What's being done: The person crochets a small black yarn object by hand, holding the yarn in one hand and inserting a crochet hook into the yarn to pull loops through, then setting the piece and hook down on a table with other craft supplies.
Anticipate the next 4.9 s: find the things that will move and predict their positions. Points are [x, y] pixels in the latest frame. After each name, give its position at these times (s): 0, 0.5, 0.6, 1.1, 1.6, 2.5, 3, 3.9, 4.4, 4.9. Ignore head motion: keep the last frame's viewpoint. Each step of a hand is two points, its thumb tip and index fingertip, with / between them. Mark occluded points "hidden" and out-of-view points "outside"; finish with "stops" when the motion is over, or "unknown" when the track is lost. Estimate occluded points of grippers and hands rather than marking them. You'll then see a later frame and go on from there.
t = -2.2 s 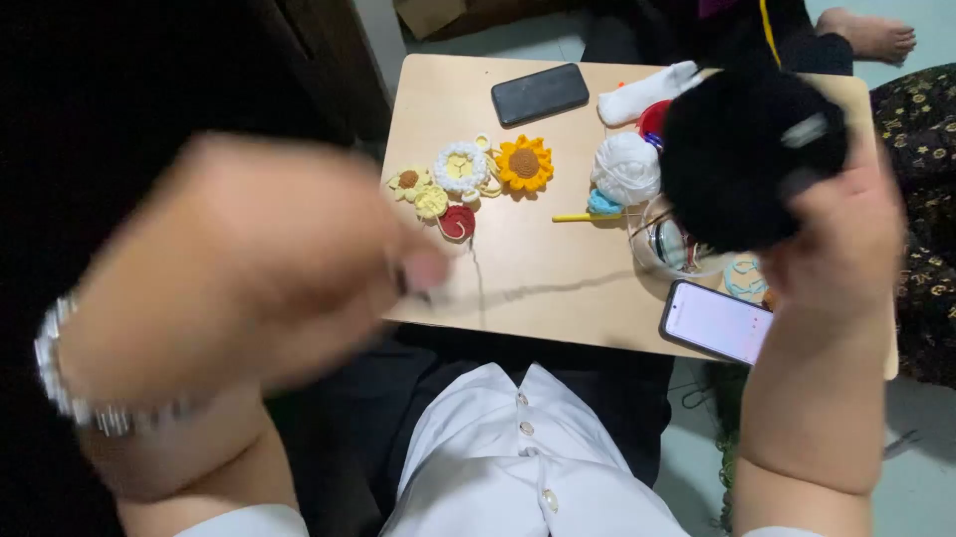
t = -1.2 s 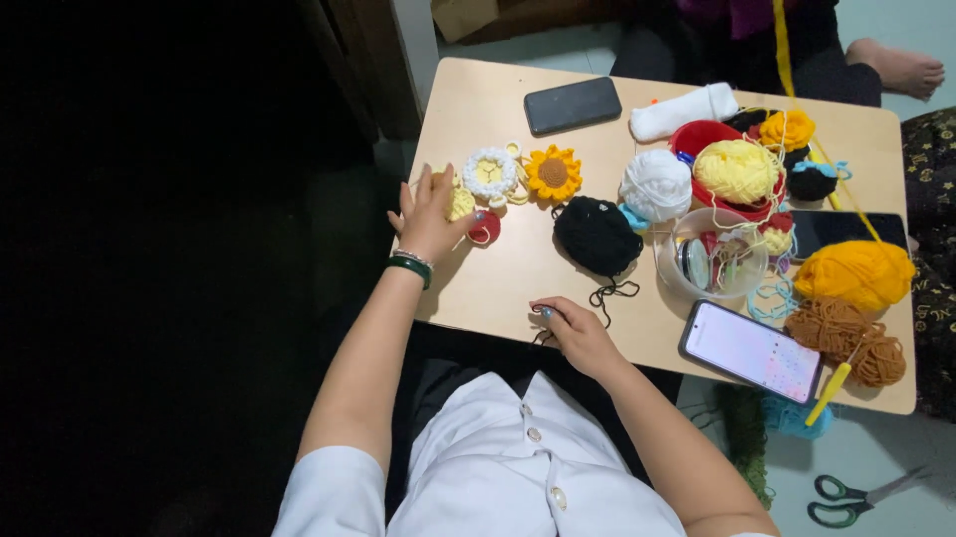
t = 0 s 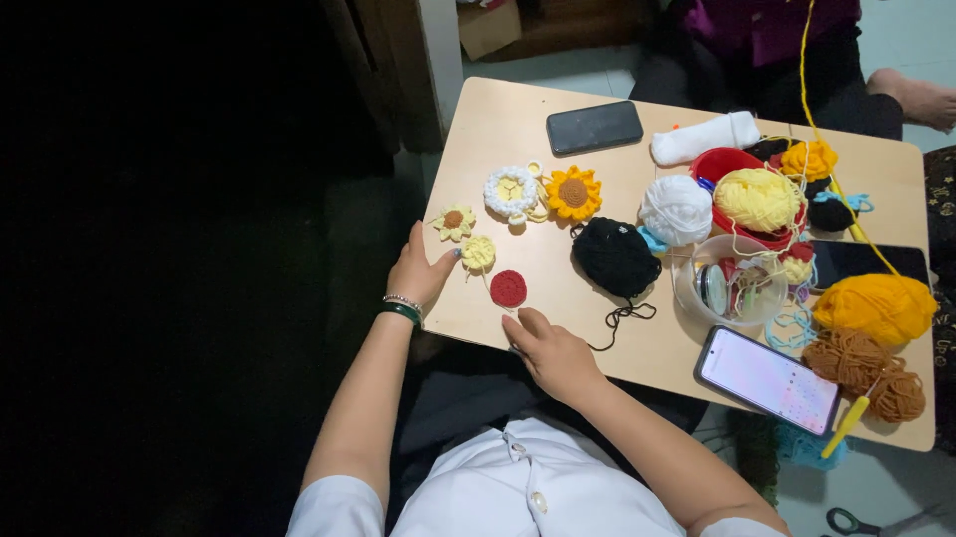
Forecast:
left hand: [457, 250]/[419, 224] [436, 268]/[422, 274] [433, 270]/[421, 277] [423, 277]/[415, 276] [324, 282]/[318, 284] [585, 330]/[567, 343] [403, 320]/[406, 331] [568, 298]/[550, 310] [565, 294]/[550, 307] [576, 278]/[573, 288]
right hand: [520, 349]/[504, 318] [514, 347]/[498, 321] [515, 349]/[498, 322] [518, 354]/[498, 318] [525, 343]/[505, 310] [629, 309]/[613, 306] [715, 378]/[697, 376] [620, 283]/[620, 250] [602, 272]/[611, 257] [649, 262]/[647, 227]

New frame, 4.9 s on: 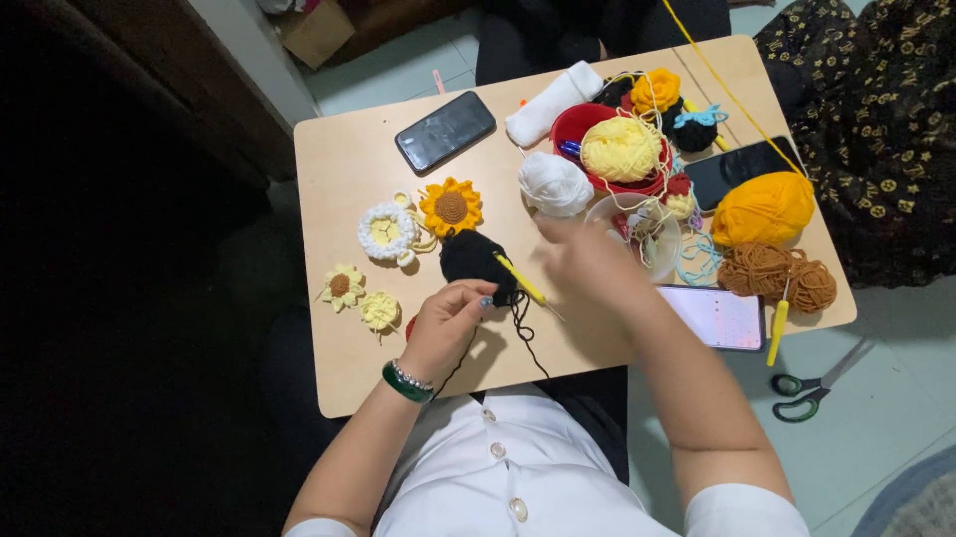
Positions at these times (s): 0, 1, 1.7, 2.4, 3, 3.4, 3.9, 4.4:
large black yarn ball: [476, 264] [476, 264] [476, 264] [476, 264] [476, 264] [466, 271] [540, 250] [539, 255]
yellow crochet hook: [521, 279] [521, 279] [521, 279] [521, 279] [521, 279] [519, 272] [590, 280] [590, 280]
yellow crochet hook: [719, 140] hidden [562, 243] [504, 301] [568, 254] [591, 254] [623, 253] [573, 296]
left hand: [487, 302]/[488, 312] [481, 319]/[485, 329] [495, 298]/[491, 273] [448, 301]/[449, 301] [450, 300]/[455, 291] [482, 303]/[469, 269] [525, 273]/[525, 235] [507, 306]/[506, 295]
right hand: [549, 260]/[538, 224] [700, 129]/[702, 125] [601, 267]/[576, 253] [537, 307]/[531, 291] [590, 264]/[597, 251] [532, 292]/[532, 267] [608, 248]/[619, 249] [555, 301]/[558, 289]

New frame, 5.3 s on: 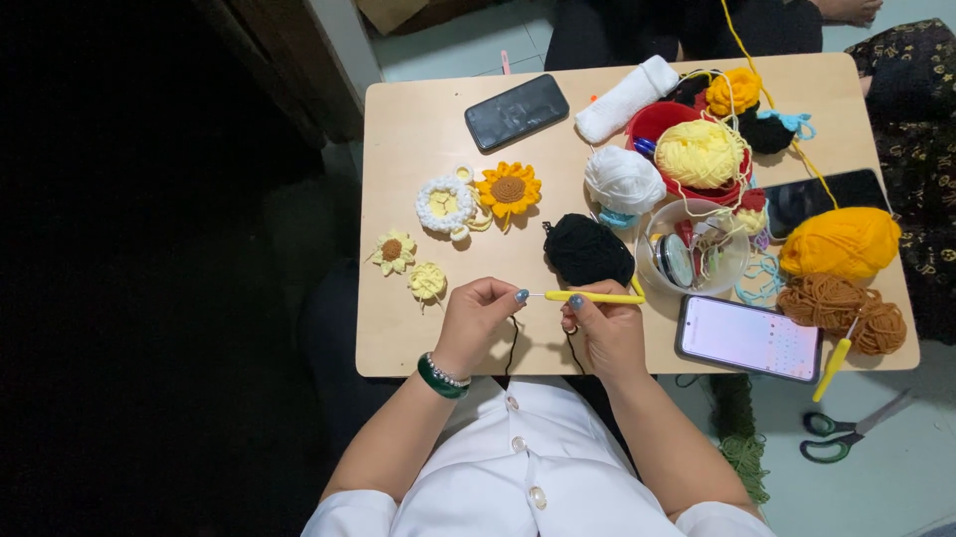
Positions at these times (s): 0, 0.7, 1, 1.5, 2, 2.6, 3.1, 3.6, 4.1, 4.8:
yellow crochet hook: [592, 297] [590, 311] [590, 313] [616, 292] [571, 268] [549, 283] stops
yellow crochet hook: [832, 367] [832, 367] [832, 367] [832, 367] [832, 367] [845, 345] [879, 307] [816, 373] [688, 364] [671, 342]
brown yarn skein: [841, 312] [841, 312] [841, 312] [841, 312] [841, 312] [841, 312] [819, 408] [695, 467] [686, 484] [686, 484]
left hand: [526, 298]/[523, 297] [547, 317]/[556, 312] [544, 320]/[559, 313] [530, 312]/[547, 288] [524, 303]/[535, 286] [550, 318]/[563, 304] [589, 297]/[603, 291] [608, 319]/[622, 314] [666, 361]/[663, 352] [624, 316]/[629, 317]
right hand: [576, 297]/[574, 288] [566, 295]/[556, 278] [562, 299]/[557, 284] [574, 304]/[570, 302] [580, 302]/[595, 279] [845, 346]/[858, 352] [877, 309]/[875, 309] [822, 381]/[808, 372] [683, 371]/[679, 356] [674, 350]/[672, 331]

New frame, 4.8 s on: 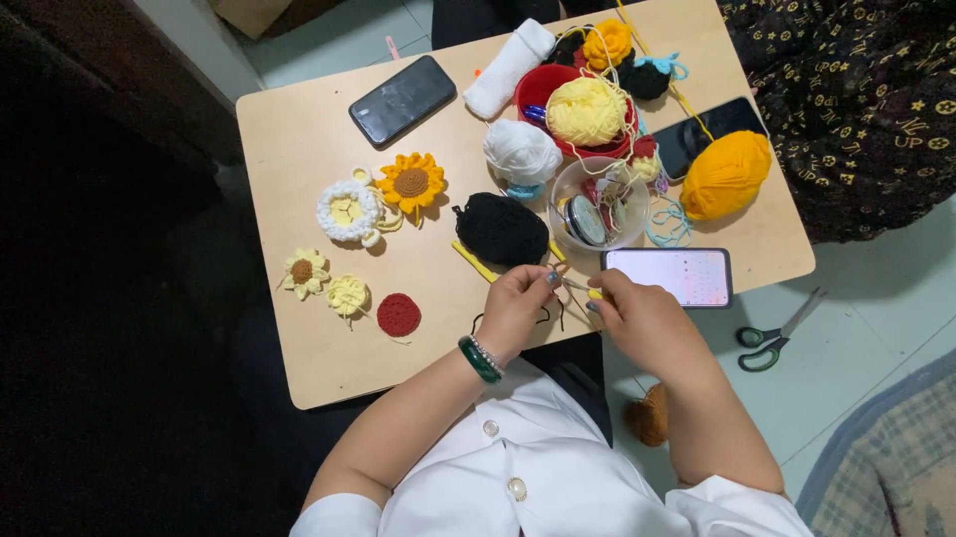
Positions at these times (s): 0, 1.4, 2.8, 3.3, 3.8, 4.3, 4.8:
large black yarn ball: [502, 228] [502, 228] [502, 228] [511, 221] [553, 232] [658, 216] [658, 216]
yellow crochet hook: [475, 263] [475, 263] [475, 263] [483, 258] [678, 232] [768, 177] [763, 90]
yellow crochet hook: [596, 295] [614, 309] [484, 322] [491, 303] [608, 197] [700, 160] [706, 125]
left hand: [551, 280]/[557, 280] [565, 296]/[570, 310] [395, 331]/[404, 320] [332, 423]/[338, 438] [381, 339]/[391, 321] [459, 317]/[476, 300] [450, 319]/[465, 299]
right hand: [599, 302]/[596, 284] [632, 304]/[614, 301] [473, 304]/[485, 294] [495, 281]/[506, 269] [617, 211]/[639, 197] [712, 167]/[731, 153] [720, 120]/[734, 107]

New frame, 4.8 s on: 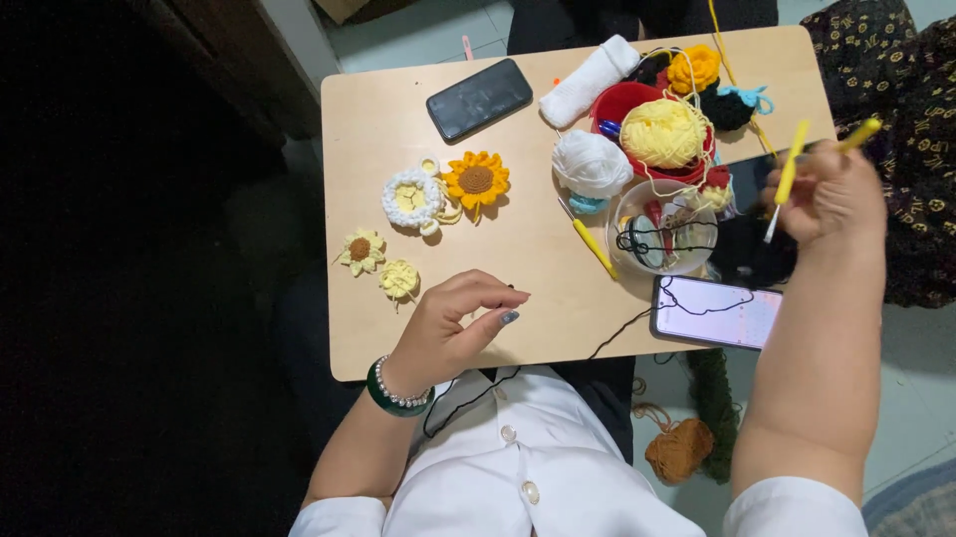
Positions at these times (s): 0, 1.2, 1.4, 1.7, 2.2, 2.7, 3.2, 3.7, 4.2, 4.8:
large black yarn ball: [747, 251] [747, 251] [736, 246] [778, 197] [787, 115] [481, 355] stops
yellow crochet hook: [857, 136] [764, 231] [741, 243] [846, 191] [804, 204] [768, 215] [736, 226] [735, 247] stops
yellow crochet hook: [790, 164] [788, 267] [746, 285] [849, 255] [723, 276] [618, 293] [832, 223] [602, 302] [762, 300] [727, 334]
left hand: [506, 319]/[524, 302] [511, 322]/[529, 306] [509, 322]/[527, 304] [499, 315]/[517, 295] [466, 302]/[476, 291] [410, 372]/[412, 361] [436, 343]/[436, 310] [525, 337]/[548, 280] [437, 358]/[454, 315] [437, 361]/[453, 324]
right hand: [804, 161]/[821, 150] [739, 268]/[778, 236] [744, 274]/[760, 242] [820, 226]/[859, 188] [847, 167]/[876, 116] [610, 265]/[619, 226] [819, 179]/[820, 147] [581, 306]/[565, 266] [723, 318]/[745, 282] [725, 370]/[742, 281]

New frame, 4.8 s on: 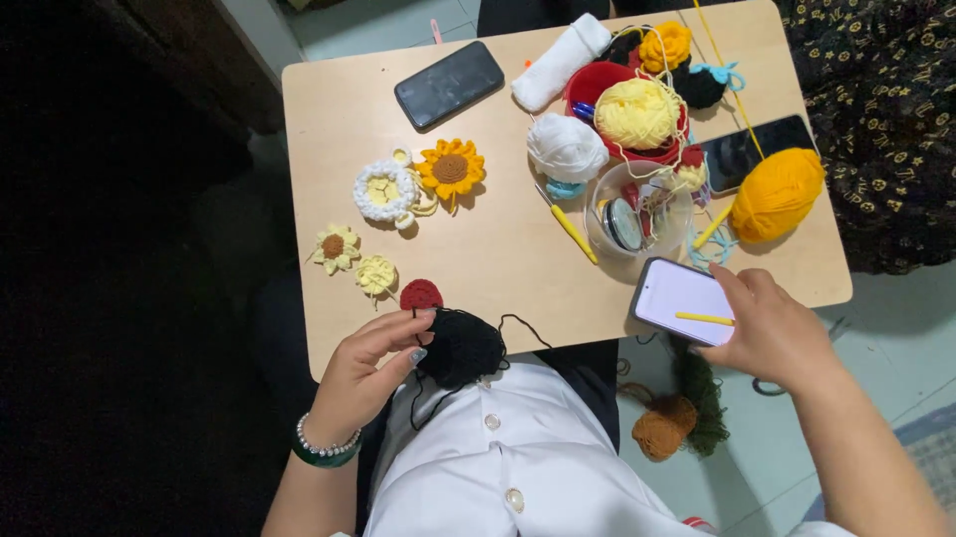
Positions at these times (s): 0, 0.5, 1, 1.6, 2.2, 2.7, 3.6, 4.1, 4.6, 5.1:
large black yarn ball: [462, 348] [462, 348] [462, 348] [462, 348] [462, 348] [462, 348] [461, 353] [493, 309] [445, 258] [445, 258]
yellow crochet hook: [705, 318] [689, 337] [726, 379] hidden hidden hidden hidden hidden hidden [479, 257]
smartphone with lit screen: [690, 303] [688, 302] [742, 373] [617, 354] hidden hidden hidden hidden hidden hidden
left hand: [417, 361]/[432, 323] [422, 359]/[436, 323] [418, 357]/[429, 321] [408, 359]/[421, 324] [388, 313]/[387, 279] [399, 311]/[398, 268] [450, 383]/[458, 320] [460, 313]/[473, 271] [446, 325]/[460, 295] [468, 322]/[424, 248]
right hand: [705, 354]/[719, 265] [679, 353]/[740, 286] [704, 372]/[764, 381] [623, 319]/[647, 325] [758, 281]/[746, 257] [719, 363]/[700, 353] unknown

